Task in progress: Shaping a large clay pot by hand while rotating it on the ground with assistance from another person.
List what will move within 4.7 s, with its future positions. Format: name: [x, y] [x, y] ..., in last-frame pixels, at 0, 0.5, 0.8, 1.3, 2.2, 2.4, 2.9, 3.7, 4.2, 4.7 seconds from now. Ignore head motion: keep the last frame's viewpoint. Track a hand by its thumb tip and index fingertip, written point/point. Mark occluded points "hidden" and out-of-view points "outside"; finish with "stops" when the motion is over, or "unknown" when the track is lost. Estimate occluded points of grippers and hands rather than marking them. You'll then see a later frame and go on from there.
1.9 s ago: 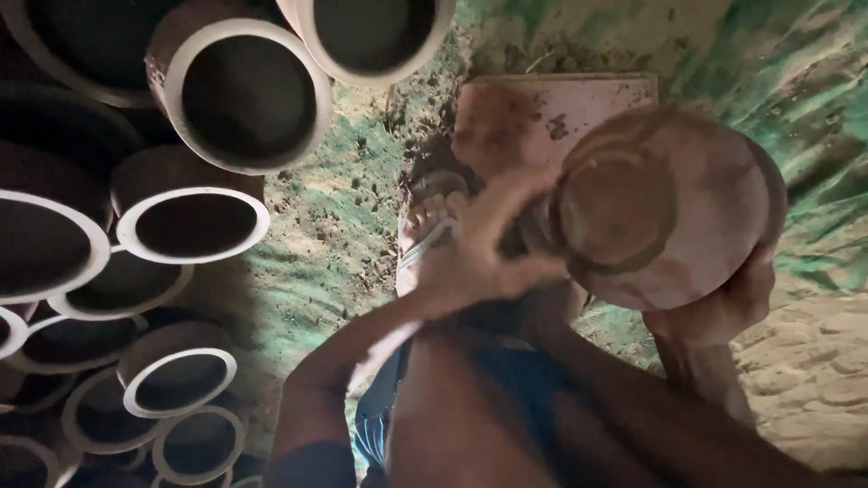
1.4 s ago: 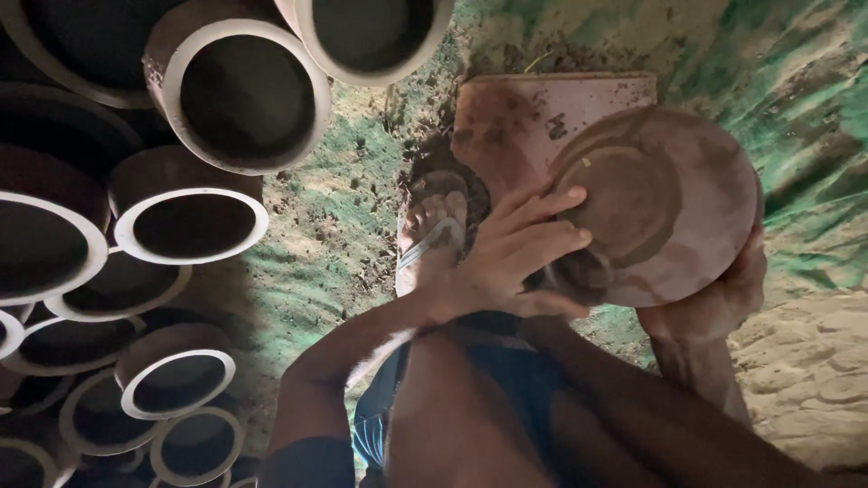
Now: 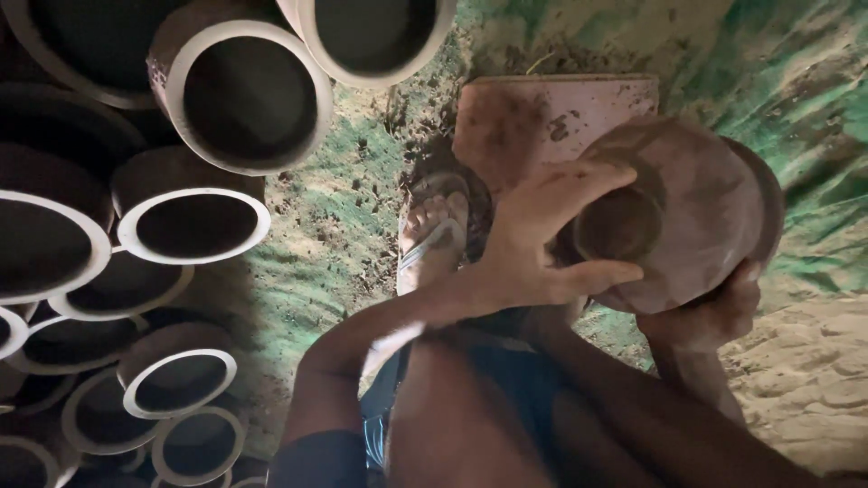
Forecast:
wide clay pot with embossed mark: [675, 213] [665, 213] [628, 223] [663, 168] [647, 218] [633, 230] [680, 176] [649, 201] [664, 210] [648, 212]
metal ring scraper: [614, 226] [564, 266] [524, 147] [527, 176] [618, 279] [571, 140] [543, 150] [619, 286] [615, 239] [590, 249]
left hand: [628, 280]/[617, 172] [580, 303]/[578, 224] [521, 158]/[543, 123] [492, 173]/[526, 157] [606, 330]/[653, 243] [555, 164]/[604, 121] [506, 132]/[561, 131] [600, 329]/[656, 260] [630, 281]/[647, 176] [616, 300]/[645, 209]
right hand: [758, 253]/[695, 203] [766, 253]/[707, 220] [752, 207]/[691, 178] [663, 231]/[708, 189] [724, 252]/[674, 201] [714, 254]/[671, 208] [756, 233]/[714, 170] [733, 223]/[675, 184] [745, 233]/[687, 183] [728, 234]/[673, 190]

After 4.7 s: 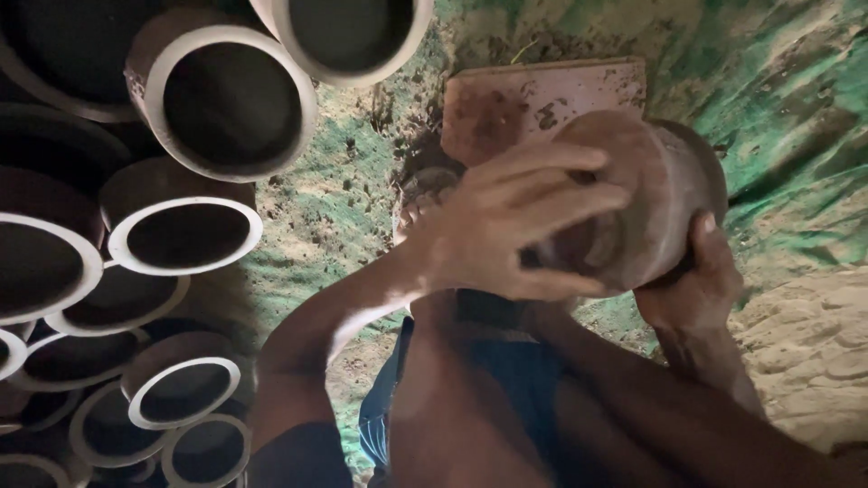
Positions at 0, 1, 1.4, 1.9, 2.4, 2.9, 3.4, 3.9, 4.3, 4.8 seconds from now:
wide clay pot with embossed mark: [637, 201] [607, 219] [608, 212] [593, 226] [589, 221] [595, 233] [592, 228] [563, 240] [558, 236] [573, 222]
metal ring scraper: [576, 239] [546, 189] [544, 158] [542, 126] [604, 273] [577, 292] [542, 279] [568, 127] [549, 137] [566, 261]
left hand: [606, 289]/[628, 195] [567, 185]/[582, 129] [559, 375]/[600, 333] [516, 119]/[570, 113] [611, 322]/[622, 241] [585, 340]/[596, 253] [558, 312]/[561, 230] [534, 114]/[569, 121] [528, 120]/[557, 126] [581, 283]/[583, 193]
right hand: [717, 217]/[662, 177] [658, 228]/[630, 206] [694, 201]/[649, 185] [635, 266]/[621, 266] [658, 235]/[598, 262] [661, 212]/[594, 235] [658, 212]/[606, 217] [589, 307]/[589, 306] [599, 293]/[582, 248] [634, 245]/[582, 226]

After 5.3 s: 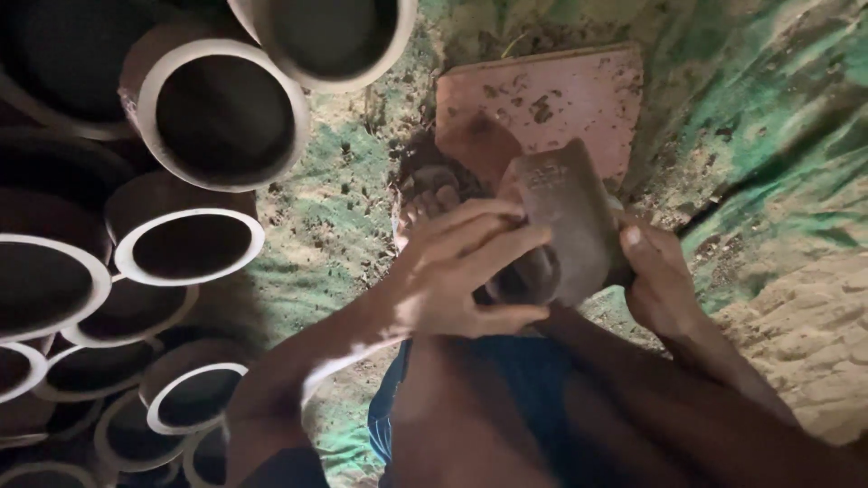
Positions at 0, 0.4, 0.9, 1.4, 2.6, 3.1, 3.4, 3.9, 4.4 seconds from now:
wide clay pot with embossed mark: [566, 221] [565, 216] [543, 228] [551, 224] [546, 231] [560, 227] [628, 237] outside outside
metal ring scraper: [523, 274] [503, 235] [537, 113] [532, 129] [534, 127] [483, 105] [429, 188] [368, 165] [358, 173]
left hand: [557, 312]/[555, 231] [530, 269]/[525, 190] [509, 96]/[555, 112] [509, 114]/[538, 120] [513, 140]/[545, 115] [460, 121]/[490, 95] [435, 195]/[417, 149] [385, 180]/[367, 139] [376, 189]/[351, 145]
right hand: [632, 229]/[580, 216] [617, 250]/[587, 237] [573, 297]/[575, 276] [576, 289]/[572, 210] [572, 277]/[586, 291] [639, 213]/[600, 206] [709, 237]/[662, 210] [459, 29]/outside outside

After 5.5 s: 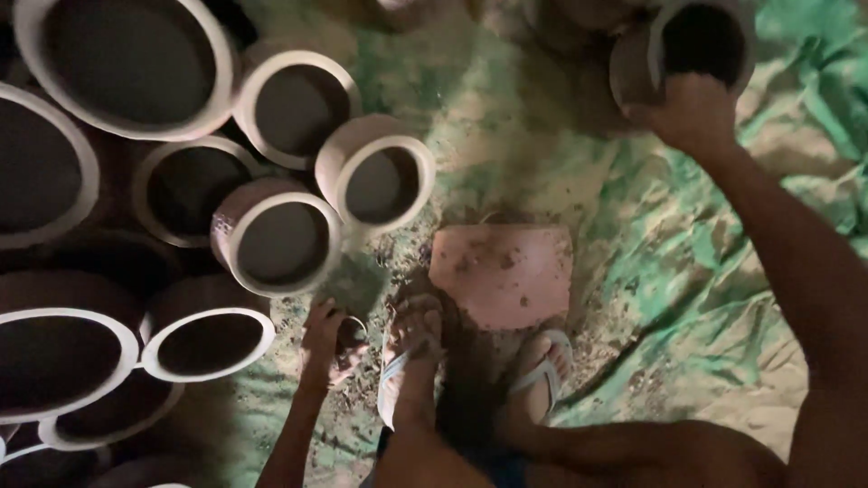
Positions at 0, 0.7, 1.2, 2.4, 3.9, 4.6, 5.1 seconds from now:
metal ring scraper: [350, 333] hidden hidden [446, 313] [489, 350] [501, 365] [436, 331]
round clay pot with thick rim: [684, 61] [687, 403] [621, 324] [534, 274] stops
left hand: [378, 353]/[364, 332] [586, 327]/[583, 290] [478, 302]/[484, 284] [447, 308]/[450, 298] [511, 369]/[480, 324] [516, 392]/[501, 344] [459, 348]/[430, 304]
right hand: [626, 120]/[672, 118] [736, 429]/[746, 431] [594, 373]/[600, 366] [536, 285]/[559, 237] [493, 329]/[485, 313] [504, 366]/[498, 369] [518, 345]/[506, 309]

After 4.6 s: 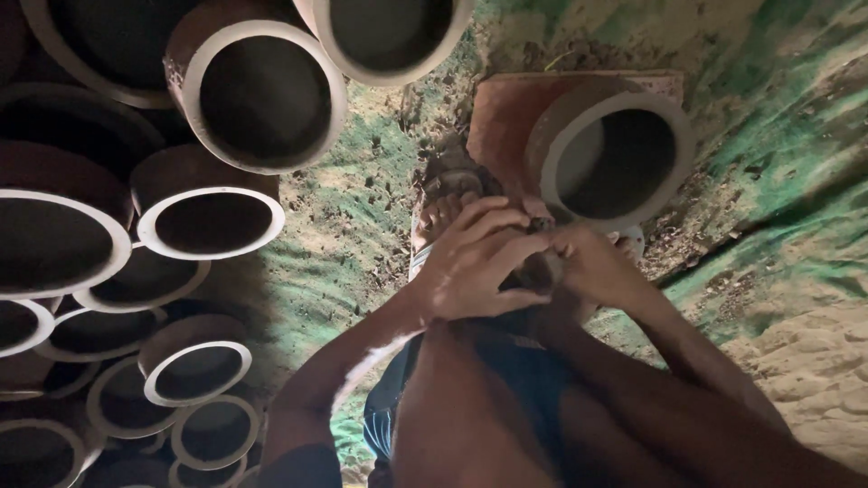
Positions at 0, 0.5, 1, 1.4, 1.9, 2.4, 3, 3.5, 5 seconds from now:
metal ring scraper: [533, 264] [457, 213] [497, 182] [524, 163] [539, 145] [666, 107] [494, 234] [498, 178] [474, 239]
round clay pot with thick rim: [610, 153] [610, 153] [609, 156] [615, 158] [617, 162] [614, 165] [610, 161] [592, 166] [586, 173]
left hand: [545, 304]/[540, 245] [484, 240]/[455, 176] [522, 211]/[499, 148] [549, 190]/[532, 129] [558, 174]/[552, 115] [675, 137]/[676, 85] [512, 253]/[503, 200] [513, 193]/[502, 149] [497, 267]/[486, 215]
right hand: [536, 261]/[527, 263] [562, 246]/[558, 197] [590, 228]/[577, 199] [533, 214]/[559, 203] [537, 214]/[557, 206] [538, 219]/[561, 210] [547, 217]/[562, 206] [517, 232]/[544, 215] [541, 234]/[552, 226]

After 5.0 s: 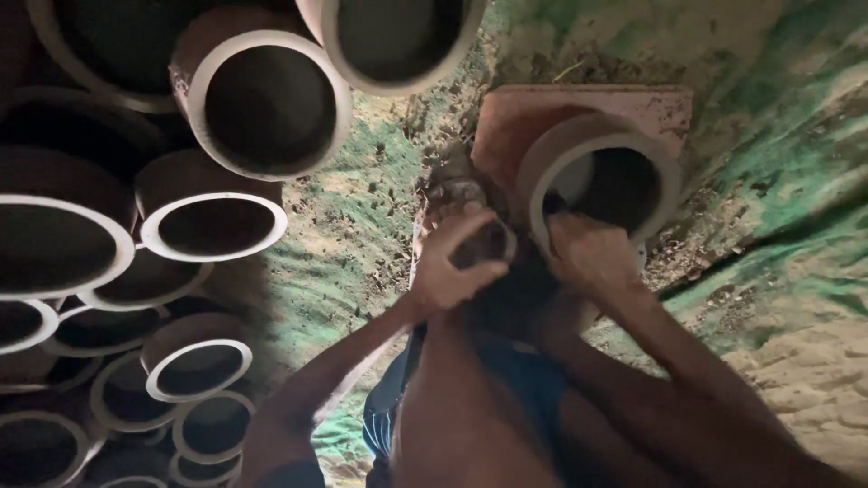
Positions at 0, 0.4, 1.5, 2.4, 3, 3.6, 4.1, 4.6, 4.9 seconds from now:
metal ring scraper: [484, 247] [520, 181] [572, 116] [614, 135] [589, 111] [472, 146] [491, 167] [515, 194] [537, 157]
left hand: [505, 276]/[497, 222] [537, 202]/[525, 150] [622, 148]/[624, 78] [634, 158]/[633, 107] [628, 142]/[631, 72] [463, 173]/[473, 125] [495, 185]/[497, 139] [528, 210]/[515, 162] [557, 174]/[549, 123]
right hand: [551, 243]/[562, 235] [529, 253]/[551, 240] [591, 261]/[578, 229] [533, 246]/[549, 244] [587, 279]/[578, 219] [597, 188]/[650, 121] [575, 252]/[552, 212] [527, 226]/[555, 218] [531, 228]/[555, 225]

